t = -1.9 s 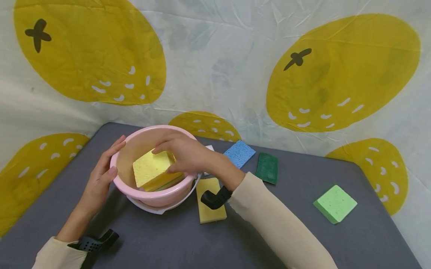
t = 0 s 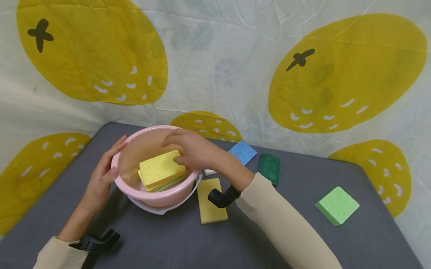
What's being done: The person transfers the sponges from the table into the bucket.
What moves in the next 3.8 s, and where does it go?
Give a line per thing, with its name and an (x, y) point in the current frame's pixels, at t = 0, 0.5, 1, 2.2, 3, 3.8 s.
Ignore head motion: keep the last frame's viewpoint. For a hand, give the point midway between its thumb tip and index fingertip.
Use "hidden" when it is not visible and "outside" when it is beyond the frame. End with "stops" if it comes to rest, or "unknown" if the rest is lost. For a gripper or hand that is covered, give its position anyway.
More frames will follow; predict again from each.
right hand: (171, 153) (190, 152) (222, 162) (301, 182) (340, 199) (344, 204)

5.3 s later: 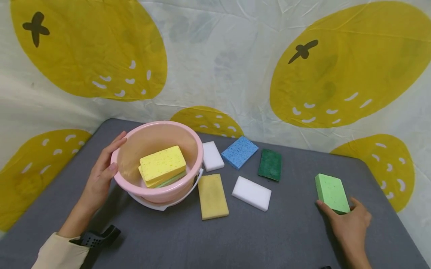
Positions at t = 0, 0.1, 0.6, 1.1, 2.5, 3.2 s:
light green sponge: (332, 194) (332, 194) (325, 191) (302, 170) (221, 141) (167, 149)
right hand: (343, 202) (343, 202) (341, 199) (320, 178) (244, 146) (187, 146)

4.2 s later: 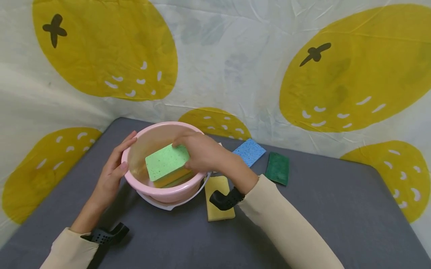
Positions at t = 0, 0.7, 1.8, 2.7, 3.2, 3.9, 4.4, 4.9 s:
right hand: (182, 156) (181, 157) (182, 153) (209, 145) (241, 166) (271, 187) (268, 193) (267, 197)

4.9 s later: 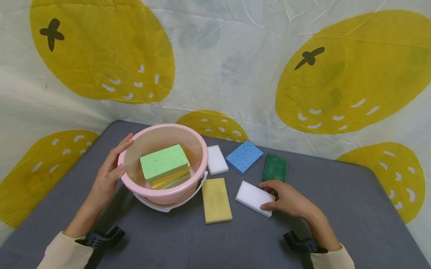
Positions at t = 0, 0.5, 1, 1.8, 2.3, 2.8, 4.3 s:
white sponge: (255, 199) (256, 196) (257, 192) (259, 187) (258, 182) (248, 172) (173, 160)
right hand: (265, 199) (268, 203) (268, 198) (271, 188) (270, 182) (262, 173) (189, 156)

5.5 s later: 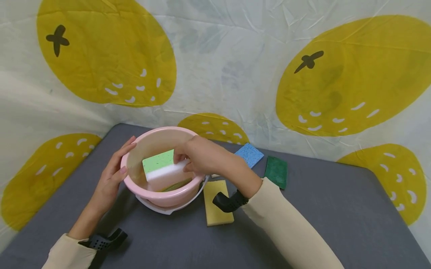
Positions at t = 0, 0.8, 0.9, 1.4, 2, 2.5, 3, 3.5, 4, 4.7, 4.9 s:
white sponge: (170, 176) (172, 180) (173, 182) (176, 186) stops
right hand: (184, 169) (185, 171) (186, 171) (181, 178) (182, 167) (210, 157) (228, 154) (227, 158) (222, 162) stops

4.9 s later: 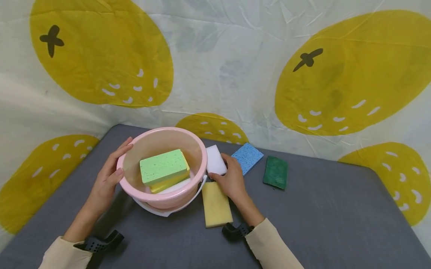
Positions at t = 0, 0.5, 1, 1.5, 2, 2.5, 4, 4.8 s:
white sponge: (215, 161) (215, 161) (215, 161) (221, 152) (219, 142) (209, 132) (167, 169) (164, 177)
right hand: (219, 164) (220, 162) (224, 161) (234, 152) (233, 142) (227, 133) (180, 163) (176, 172)

